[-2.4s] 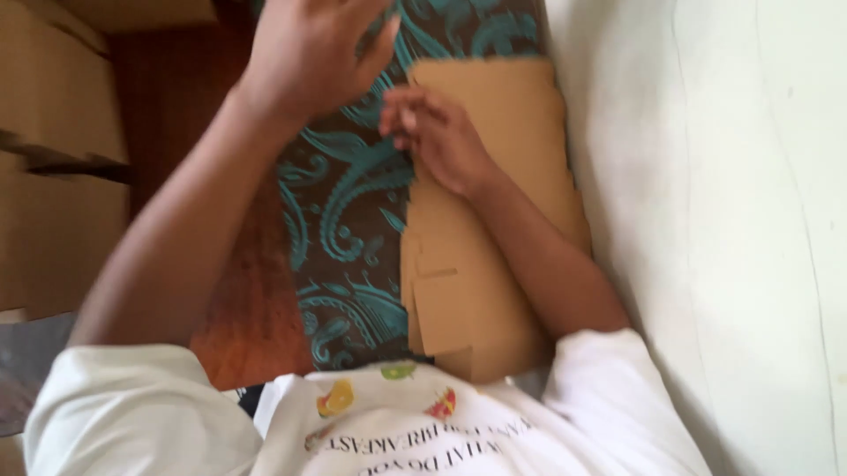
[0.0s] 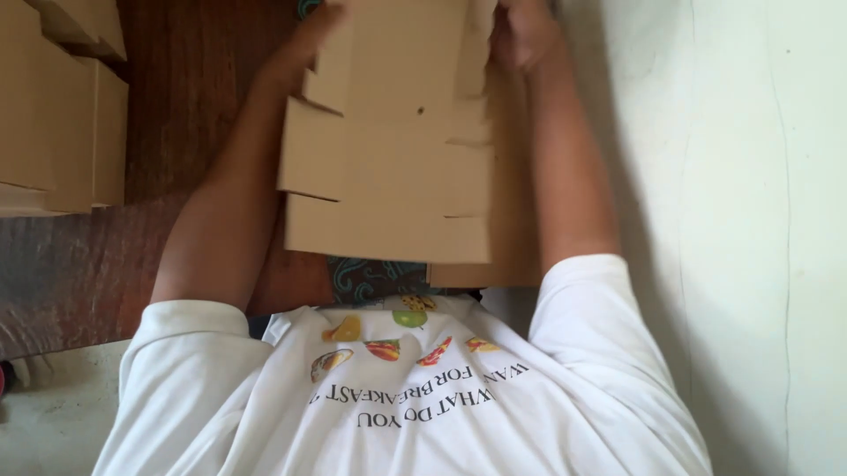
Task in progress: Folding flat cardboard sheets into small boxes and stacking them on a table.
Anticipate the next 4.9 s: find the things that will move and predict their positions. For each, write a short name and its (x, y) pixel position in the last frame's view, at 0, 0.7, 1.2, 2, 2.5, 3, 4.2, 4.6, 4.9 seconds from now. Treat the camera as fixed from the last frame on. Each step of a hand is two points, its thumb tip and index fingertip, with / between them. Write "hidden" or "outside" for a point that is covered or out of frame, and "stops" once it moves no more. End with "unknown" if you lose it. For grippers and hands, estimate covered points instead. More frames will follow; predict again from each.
flat die-cut cardboard box blank: (394, 116) (361, 124) (363, 131) (366, 124) (363, 115) (359, 111) (358, 128) stops
left hand: (344, 2)/(361, 18) (270, 10)/outside (357, 75)/(347, 15) (324, 78)/outside (286, 11)/outside outside (301, 39)/outside (296, 54)/(308, 46) (255, 69)/(306, 53)
right hand: (474, 1)/outside (401, 4)/outside (371, 61)/(362, 14) (404, 56)/outside (407, 11)/outside (403, 3)/outside (399, 36)/outside (398, 47)/(396, 44) (440, 69)/(395, 47)

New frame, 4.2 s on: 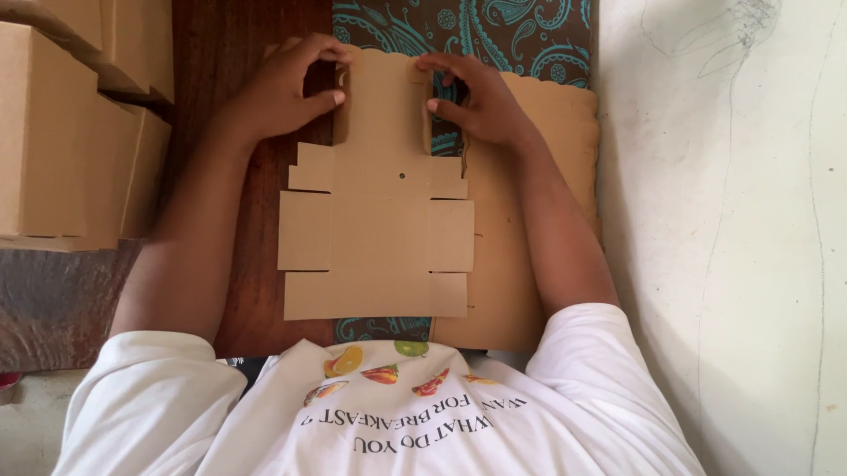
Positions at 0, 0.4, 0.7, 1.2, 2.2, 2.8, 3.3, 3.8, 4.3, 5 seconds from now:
flat die-cut cardboard box blank: (380, 182) (381, 180) (380, 180) (382, 182) (384, 180) (383, 184) (383, 193) (388, 202) (388, 215) (388, 221)
left hand: (337, 99)/(349, 61) (331, 108)/(343, 103) (291, 120)/(341, 108) (326, 153)/(342, 111) (360, 115)/(344, 103) (351, 71)/(356, 29) (342, 94)/(348, 72) (346, 90)/(342, 70) (341, 141)/(354, 105) (359, 192)/(357, 120)
right hand: (429, 103)/(420, 60) (428, 110)/(426, 107) (467, 132)/(425, 109) (445, 166)/(420, 110) (412, 121)/(425, 103) (419, 73)/(420, 59) (418, 102)/(427, 82) (417, 95)/(426, 81) (431, 148)/(423, 111) (402, 178)/(405, 122)

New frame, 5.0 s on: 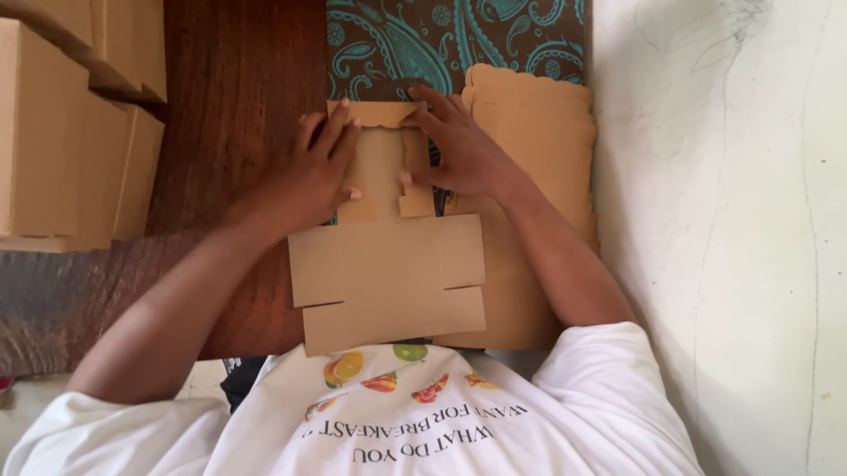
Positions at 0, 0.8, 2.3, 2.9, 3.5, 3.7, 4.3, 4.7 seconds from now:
flat die-cut cardboard box blank: (386, 225) (395, 201) (376, 185) (385, 197) (384, 197) (380, 194) stops
left hand: (357, 195)/(355, 124) (406, 188)/(381, 129) (432, 219)/(414, 170) (370, 168)/(381, 123) (373, 176)/(371, 124) (355, 160)/(361, 113) (360, 165)/(354, 112) (348, 172)/(350, 122)
right hand: (400, 181)/(403, 125) (417, 89)/(411, 83) (404, 143)/(406, 157) (411, 173)/(409, 176) (392, 162)/(387, 140) (378, 167)/(390, 104) (372, 175)/(383, 108) (384, 180)/(398, 112)

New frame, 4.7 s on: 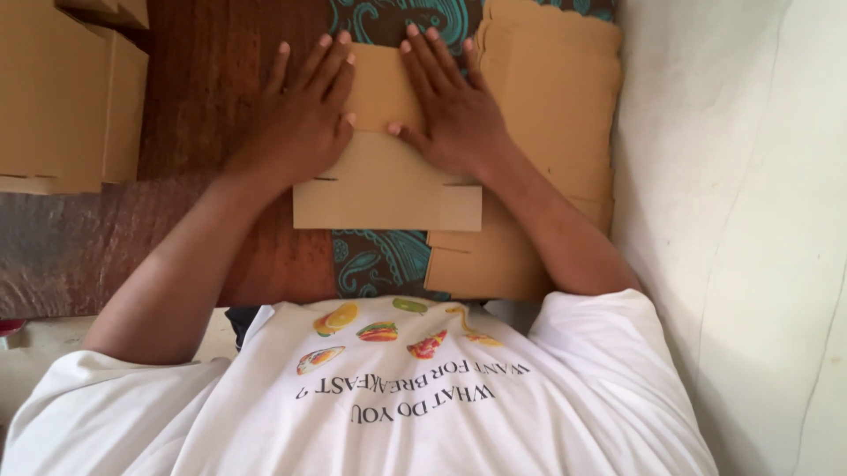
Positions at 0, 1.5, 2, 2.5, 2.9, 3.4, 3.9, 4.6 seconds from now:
flat die-cut cardboard box blank: (383, 139) (358, 80) (346, 70) (342, 59) (343, 67) (375, 54) (401, 45) (406, 46)
left hand: (350, 113)/(351, 55) (355, 47)/(324, 36) (289, 17)/outside outside (277, 126)/(266, 84) (332, 125)/(321, 94) (302, 88)/(290, 53) (326, 145)/(362, 120)
right hand: (389, 123)/(405, 44) (418, 26)/(429, 12) outside (465, 17)/outside (452, 127)/(443, 61) (466, 108)/(475, 73) (469, 90)/(492, 45) (488, 140)/(448, 127)

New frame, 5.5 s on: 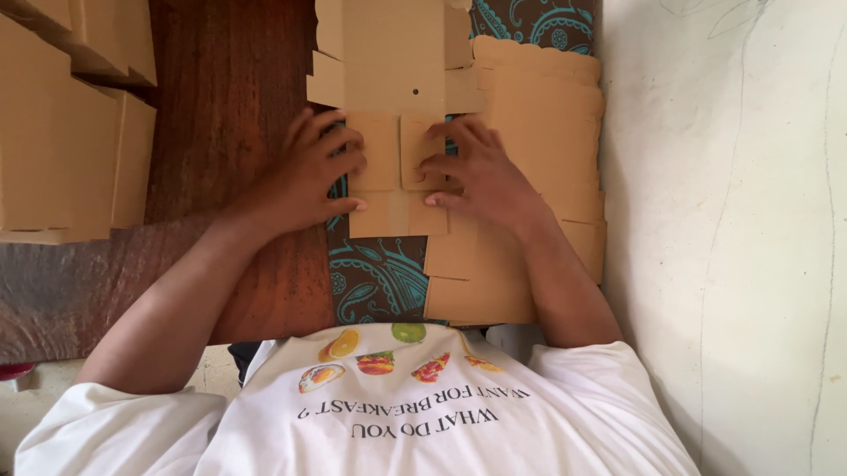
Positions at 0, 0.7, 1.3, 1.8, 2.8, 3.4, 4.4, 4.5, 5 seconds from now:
flat die-cut cardboard box blank: (394, 98) (394, 85) (392, 84) (391, 80) (386, 80) (382, 80) (401, 43) (403, 39) (399, 36)
left hand: (365, 207)/(356, 171) (364, 199)/(372, 185) (371, 193)/(370, 157) (371, 185)/(371, 155) (368, 188)/(371, 134) (375, 184)/(379, 124) (354, 67)/(358, 91) (359, 74)/(349, 98) (350, 64)/(347, 85)
right hand: (421, 204)/(422, 169) (428, 207)/(419, 193) (424, 198)/(415, 147) (428, 183)/(411, 144) (432, 181)/(409, 128) (425, 181)/(404, 129) (410, 83)/(426, 47) (417, 73)/(435, 49) (420, 79)/(435, 56)

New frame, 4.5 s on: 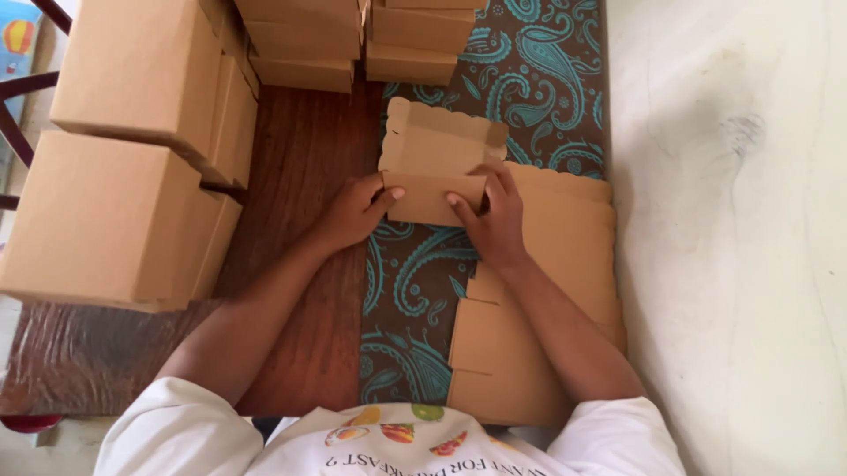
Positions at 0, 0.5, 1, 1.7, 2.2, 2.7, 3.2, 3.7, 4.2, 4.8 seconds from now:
flat die-cut cardboard box blank: (441, 164) (438, 161) (434, 166) (429, 162) (426, 166) (425, 165) (427, 183) (411, 239) (415, 245) (410, 261)
left hand: (403, 188)/(392, 204) (397, 181)/(392, 195) (392, 184)/(396, 154) (392, 190)/(396, 154) (398, 195)/(399, 173) (413, 217)/(414, 174) (366, 169)/(366, 131) (382, 200)/(400, 193) (386, 258)/(397, 184) (356, 300)/(351, 293)
right hand: (450, 189)/(465, 171) (452, 193)/(465, 176) (456, 193)/(481, 156) (458, 190)/(474, 157) (446, 200)/(440, 179) (413, 231)/(416, 182) (485, 191)/(490, 148) (461, 198)/(441, 196) (436, 273)/(454, 270) (444, 302)/(440, 282)

